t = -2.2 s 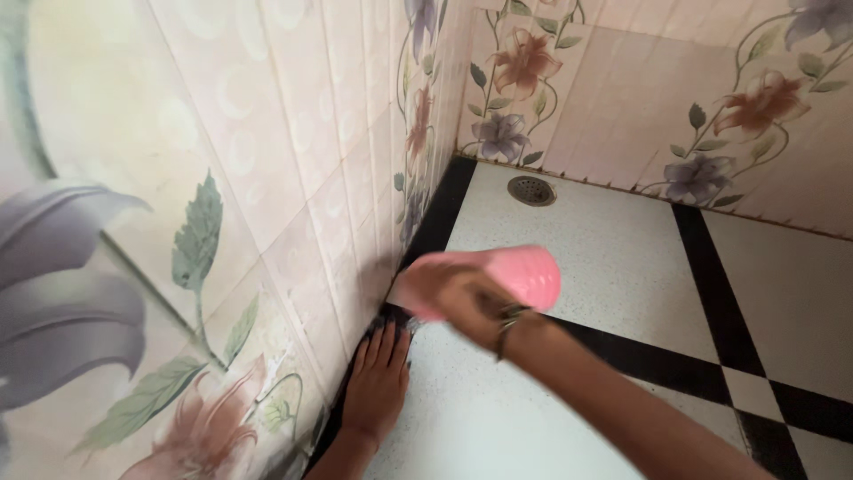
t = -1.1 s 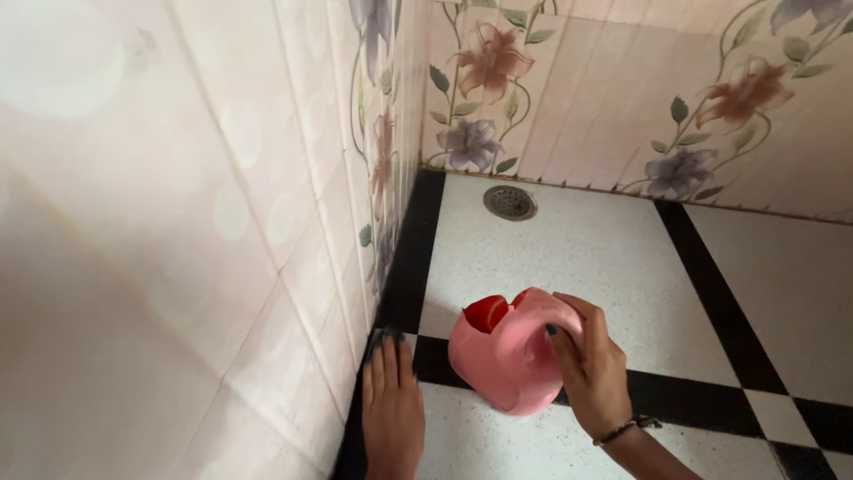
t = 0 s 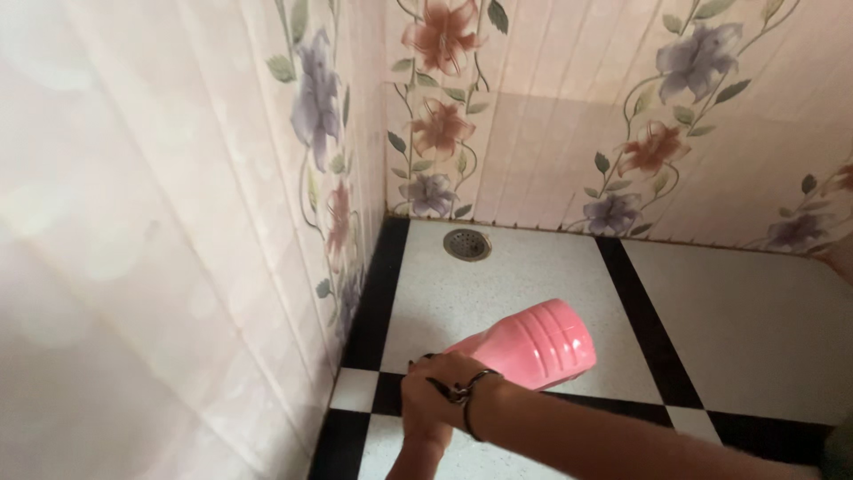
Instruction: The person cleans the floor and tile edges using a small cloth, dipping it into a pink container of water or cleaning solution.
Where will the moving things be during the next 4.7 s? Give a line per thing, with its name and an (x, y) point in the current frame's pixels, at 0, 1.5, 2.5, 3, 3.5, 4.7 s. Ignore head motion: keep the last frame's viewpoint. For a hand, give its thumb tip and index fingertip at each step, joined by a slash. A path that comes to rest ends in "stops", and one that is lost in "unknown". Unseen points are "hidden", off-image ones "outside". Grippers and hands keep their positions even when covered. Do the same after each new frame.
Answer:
pink plastic jug: (522, 348) outside outside outside (777, 254) (621, 301)
black scrub brush: hidden (680, 355) (693, 302) (704, 388) (570, 314) (499, 323)
left hand: (456, 387)/(445, 368) (586, 369)/(578, 331) (597, 309)/(596, 270) (601, 420)/(622, 399) (536, 369)/(551, 347) (461, 373)/(479, 343)
right hand: (427, 408)/(425, 392) outside outside outside (647, 299)/(645, 298) (575, 266)/(572, 264)

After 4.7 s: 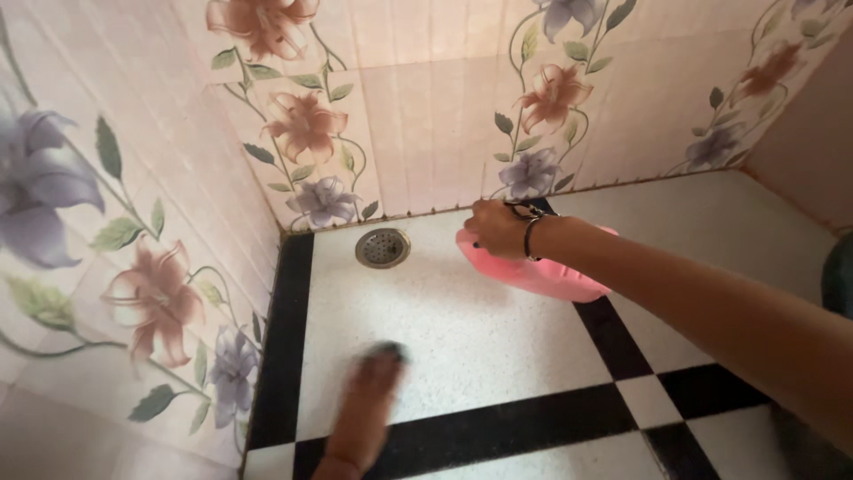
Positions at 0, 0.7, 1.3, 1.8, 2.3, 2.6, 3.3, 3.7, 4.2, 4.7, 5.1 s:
pink plastic jug: (540, 269) (568, 231) (589, 213) outside outside outside outside outside (782, 336) outside outside
black scrub brush: (384, 363) (308, 342) (368, 328) stops
large dark plastic tub: (838, 287) (838, 287) (838, 287) (838, 287) outside outside outside outside outside outside outside
left hand: (388, 397)/(400, 357) (329, 367)/(322, 337) (383, 358)/(382, 326) (632, 218)/(611, 214) (769, 239)/(741, 226) (782, 234)/(749, 220) (710, 226)/(690, 217) (686, 228)/(667, 222) (705, 225)/(684, 216) (738, 218)/(716, 210) (712, 208)/(693, 216)
right hand: (485, 243)/(482, 241) (509, 236)/(500, 230) (509, 215)/(511, 215) (778, 47)/(785, 14) outside outside outside (774, 338)/(785, 343) outside outside outside

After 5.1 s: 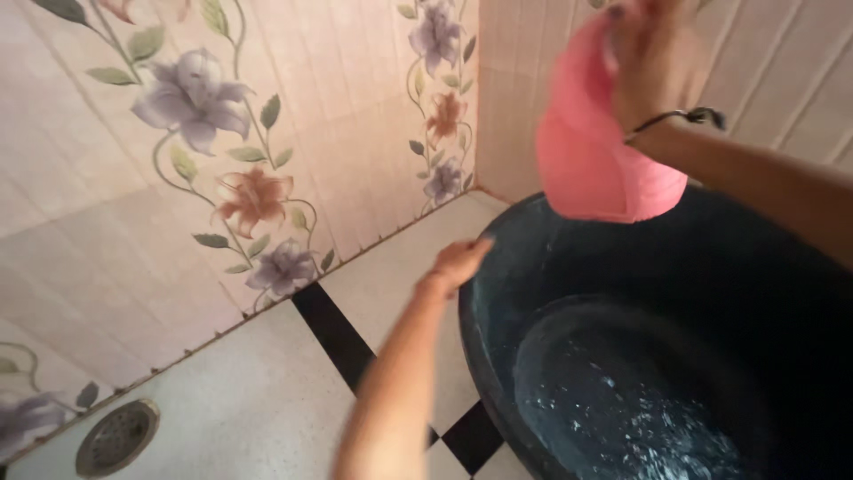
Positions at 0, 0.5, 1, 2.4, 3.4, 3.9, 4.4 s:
pink plastic jug: (606, 133) (344, 252) (282, 305) (350, 322) stops
black scrub brush: outside outside outside (141, 465) (225, 366) (171, 421) outside
large dark plastic tub: (660, 347) (551, 346) hidden hidden hidden hidden hidden
left hand: (483, 246)/(475, 254) (374, 259)/(377, 257) (222, 426)/(199, 416) (171, 433)/(165, 472) outside outside outside
right hand: (630, 24)/(638, 25) (276, 143)/(307, 149) (311, 225)/(321, 227) outside/(173, 440) (267, 371)/(280, 349) (251, 413)/(229, 385) outside

